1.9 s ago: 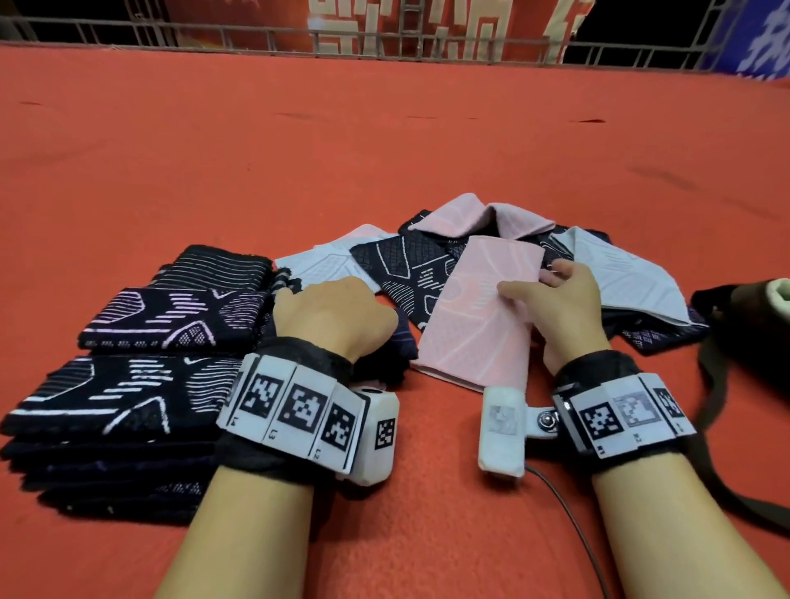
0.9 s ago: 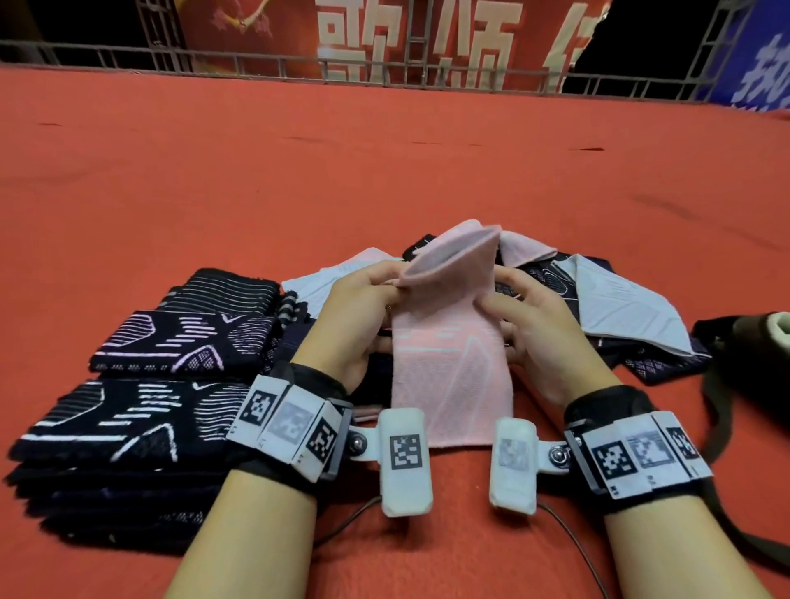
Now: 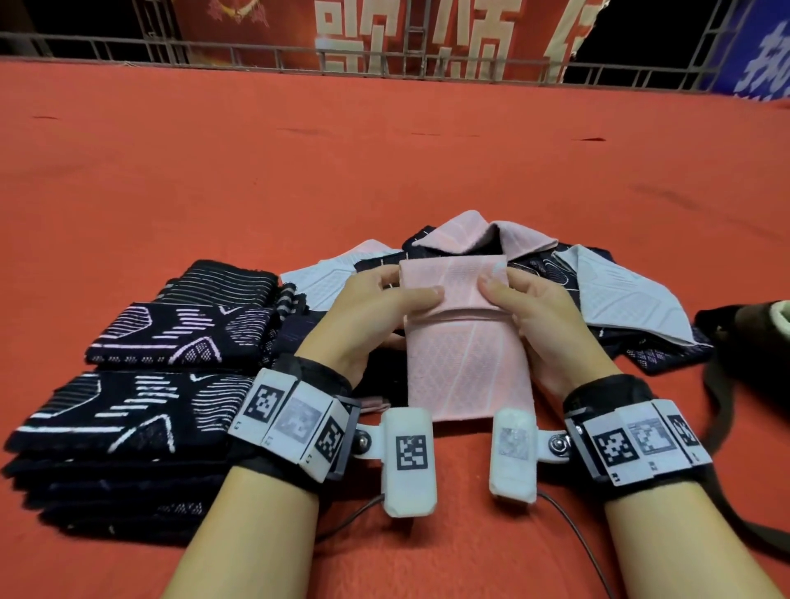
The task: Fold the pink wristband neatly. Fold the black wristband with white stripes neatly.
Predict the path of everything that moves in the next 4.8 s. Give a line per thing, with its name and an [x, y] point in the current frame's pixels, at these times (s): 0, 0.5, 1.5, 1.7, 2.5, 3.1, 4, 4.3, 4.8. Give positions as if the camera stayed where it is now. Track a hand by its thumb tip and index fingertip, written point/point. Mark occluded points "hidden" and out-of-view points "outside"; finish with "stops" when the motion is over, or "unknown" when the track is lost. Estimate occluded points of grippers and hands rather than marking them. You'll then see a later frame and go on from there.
pink wristband: [462, 333] [457, 331] [449, 304] [452, 293] [401, 291] [383, 336] [311, 322] [371, 356] [371, 356]
black wristband with white stripes: [380, 262] [380, 262] [380, 262] [380, 262] [380, 262] [380, 262] [380, 262] [453, 312] [444, 317]
left hand: [441, 289]/[441, 277] [437, 293]/[444, 285] [423, 293]/[429, 266] [404, 276]/[424, 266] [359, 257]/[381, 235] [335, 302]/[363, 284] [447, 314]/[404, 288] [444, 264]/[430, 263] [416, 241]/[432, 251]
right hand: [478, 284]/[464, 277] [479, 277]/[467, 271] [467, 294]/[466, 260] [476, 301]/[469, 260] [422, 283]/[410, 278] [392, 329]/[391, 304] [407, 356]/[369, 340] [473, 298]/[474, 296] [451, 320]/[472, 326]

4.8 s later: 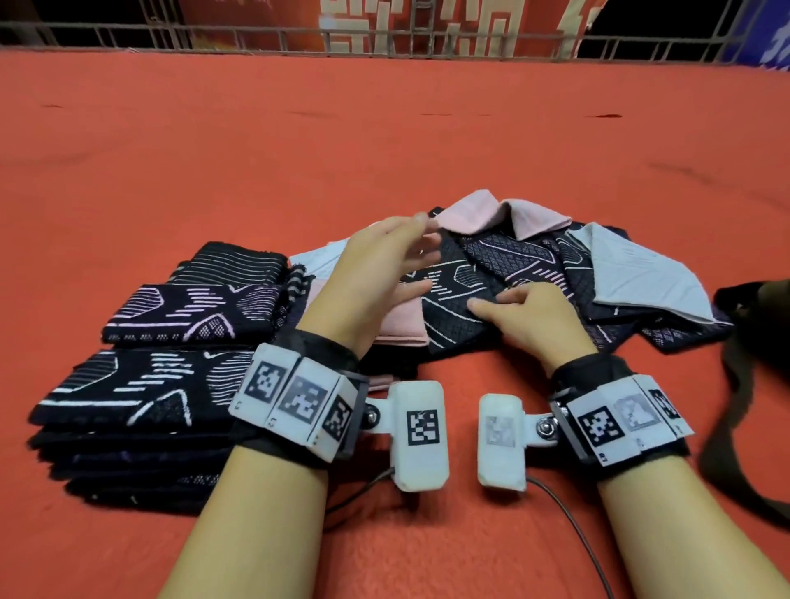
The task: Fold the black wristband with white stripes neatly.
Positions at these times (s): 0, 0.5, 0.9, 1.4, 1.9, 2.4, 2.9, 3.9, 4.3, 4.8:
black wristband with white stripes: [454, 296] [478, 258] [449, 298] [454, 307] [459, 293] [449, 278] [460, 275] [457, 270] [453, 272] [433, 245]
left hand: [426, 218]/[442, 229] [431, 221]/[446, 247] [420, 266]/[437, 244] [431, 230]/[436, 239] [428, 244]/[433, 242] [417, 250]/[420, 219] [415, 268]/[436, 229] [437, 235]/[429, 226] [430, 279]/[440, 223] [410, 236]/[403, 200]
right hand: [462, 299]/[483, 306] [527, 230]/[474, 221] [480, 258]/[459, 254] [490, 270]/[482, 253] [481, 254]/[476, 237] [468, 295]/[460, 262] [476, 279]/[468, 250] [477, 246]/[488, 213] [474, 270]/[492, 216] [480, 245]/[476, 214]

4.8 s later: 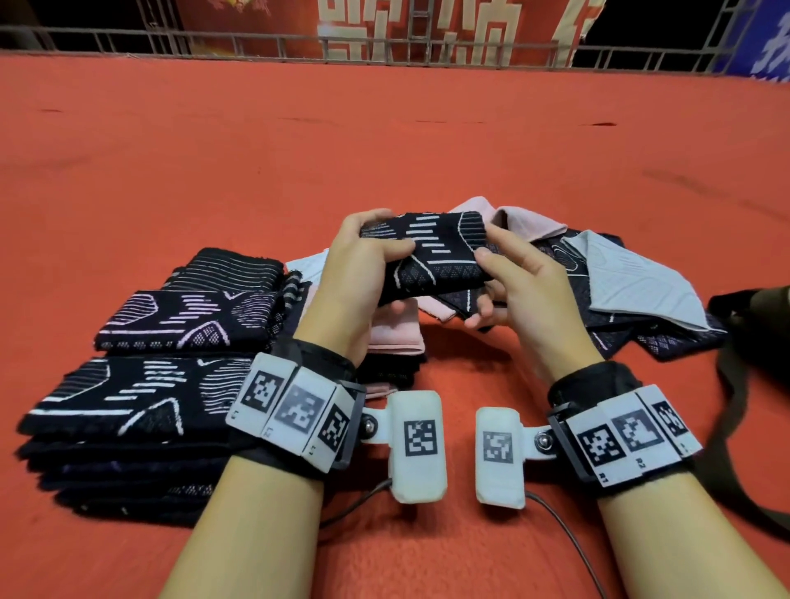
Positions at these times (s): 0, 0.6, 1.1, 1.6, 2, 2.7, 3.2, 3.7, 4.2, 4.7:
black wristband with white stripes: [430, 253] [390, 306] [396, 320] [400, 322] [407, 327] [336, 297] stops
black wristband with white stripes: hidden [443, 275] [443, 275] [443, 275] [443, 275] [443, 275] [471, 253] [493, 235] [469, 207] [501, 264]
left hand: [406, 243]/[400, 207] [340, 271]/[344, 261] [385, 267]/[348, 280] [387, 295]/[328, 270] [391, 281]/[382, 288] [564, 253]/[571, 279] [464, 204]/[494, 236] [483, 203]/[494, 215] [464, 211]/[483, 186] [459, 175]/[495, 209]
right hand: [476, 252]/[472, 221] [413, 304]/[411, 276] [410, 303]/[387, 284] [395, 319]/[392, 288] [394, 298]/[372, 291] unknown

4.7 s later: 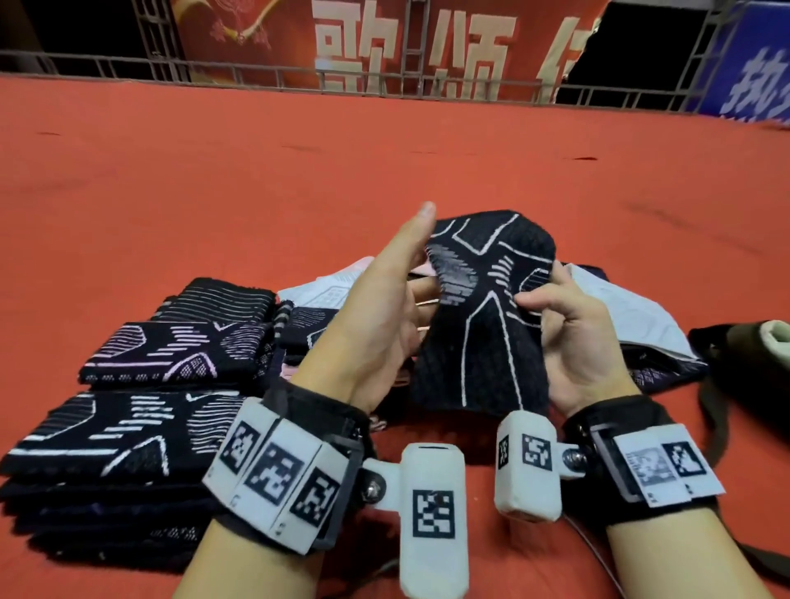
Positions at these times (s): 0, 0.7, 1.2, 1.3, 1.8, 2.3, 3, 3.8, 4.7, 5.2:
black wristband with white stripes: [486, 306] [419, 327] [449, 340] [448, 342] [446, 321] [447, 313] [441, 326] [430, 337] [431, 311] [448, 314]
left hand: [446, 220]/[481, 250] [368, 268]/[408, 255] [439, 282]/[433, 281] [426, 308]/[428, 276] [402, 244]/[421, 276] [434, 305]/[424, 273] [412, 257]/[414, 279] [418, 286]/[418, 282] [397, 309]/[409, 259] [422, 250]/[418, 266]
right hand: [512, 305]/[501, 248] [461, 301]/[456, 263] [477, 295]/[476, 275] [498, 285]/[473, 259] [483, 287]/[470, 262] [475, 284]/[466, 269] [490, 264]/[463, 280] [477, 273]/[455, 288] [457, 321]/[455, 271] [471, 293]/[465, 279]

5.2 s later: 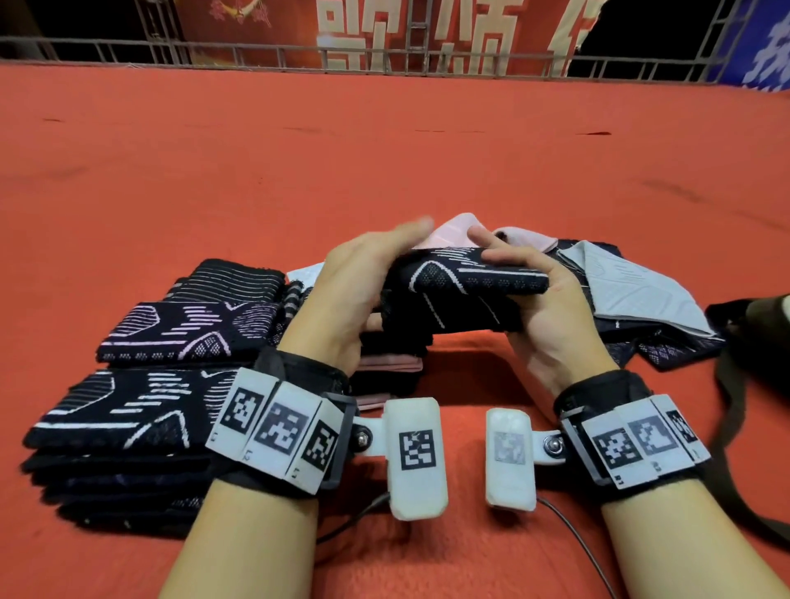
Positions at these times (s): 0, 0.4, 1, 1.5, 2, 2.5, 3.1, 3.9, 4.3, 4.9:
black wristband with white stripes: [459, 289] [441, 294] [439, 292] [387, 442] [381, 452] [370, 454] [319, 452] stops
black wristband with pinkish-white stripes: hidden hidden hidden [546, 333] [546, 333] [546, 333] [553, 292] [533, 259] [529, 330] [543, 350]
left hand: [432, 224]/[428, 242] [408, 265]/[409, 230] [380, 243]/[410, 238] [309, 400]/[314, 365] [382, 517]/[386, 418] [394, 506]/[373, 441] [570, 243]/[578, 249] [536, 285]/[521, 277] [487, 283]/[478, 277] [504, 308]/[513, 311]
right hand: [482, 269]/[475, 254] [465, 264]/[453, 261] [467, 265]/[452, 251] [409, 393]/[413, 388] [406, 429]/[422, 383] [391, 428]/[386, 409] [504, 337]/[516, 308] [583, 248]/[568, 248] [553, 284]/[510, 298] [543, 318]/[538, 291]

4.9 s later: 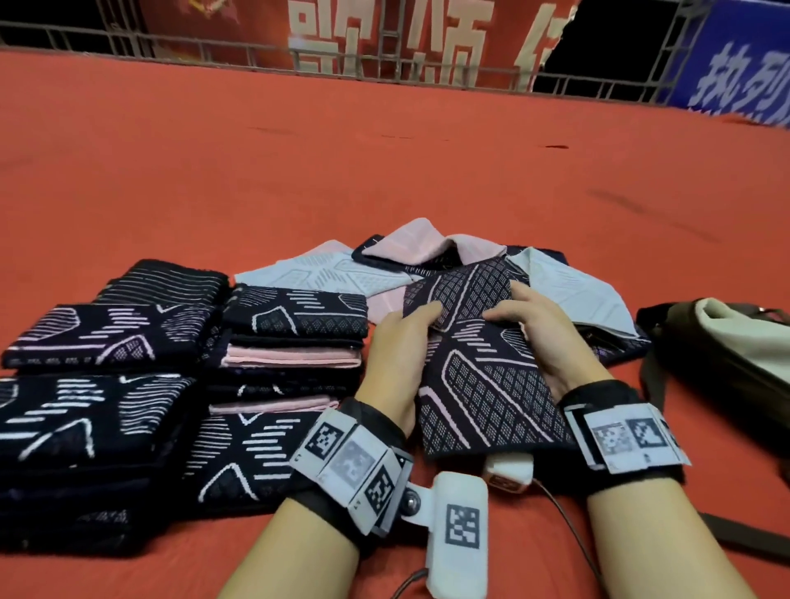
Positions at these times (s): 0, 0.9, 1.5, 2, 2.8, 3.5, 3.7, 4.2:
black wristband with pinkish-white stripes: [481, 352] [475, 355] [475, 362] [466, 332] [467, 340] [461, 322] [460, 324] [477, 337]
left hand: [444, 311]/[455, 313] [412, 269]/[458, 292] [433, 332]/[429, 286] [431, 305]/[438, 294] [441, 304]/[450, 298] [433, 313]/[444, 299] [431, 300]/[436, 289] [442, 285]/[449, 292]
right hand: [484, 320]/[482, 295] [499, 294]/[474, 270] [473, 305]/[456, 300] [483, 305]/[459, 304] [484, 284]/[473, 295] [483, 323]/[472, 287] [479, 329]/[471, 288] [482, 311]/[485, 291]

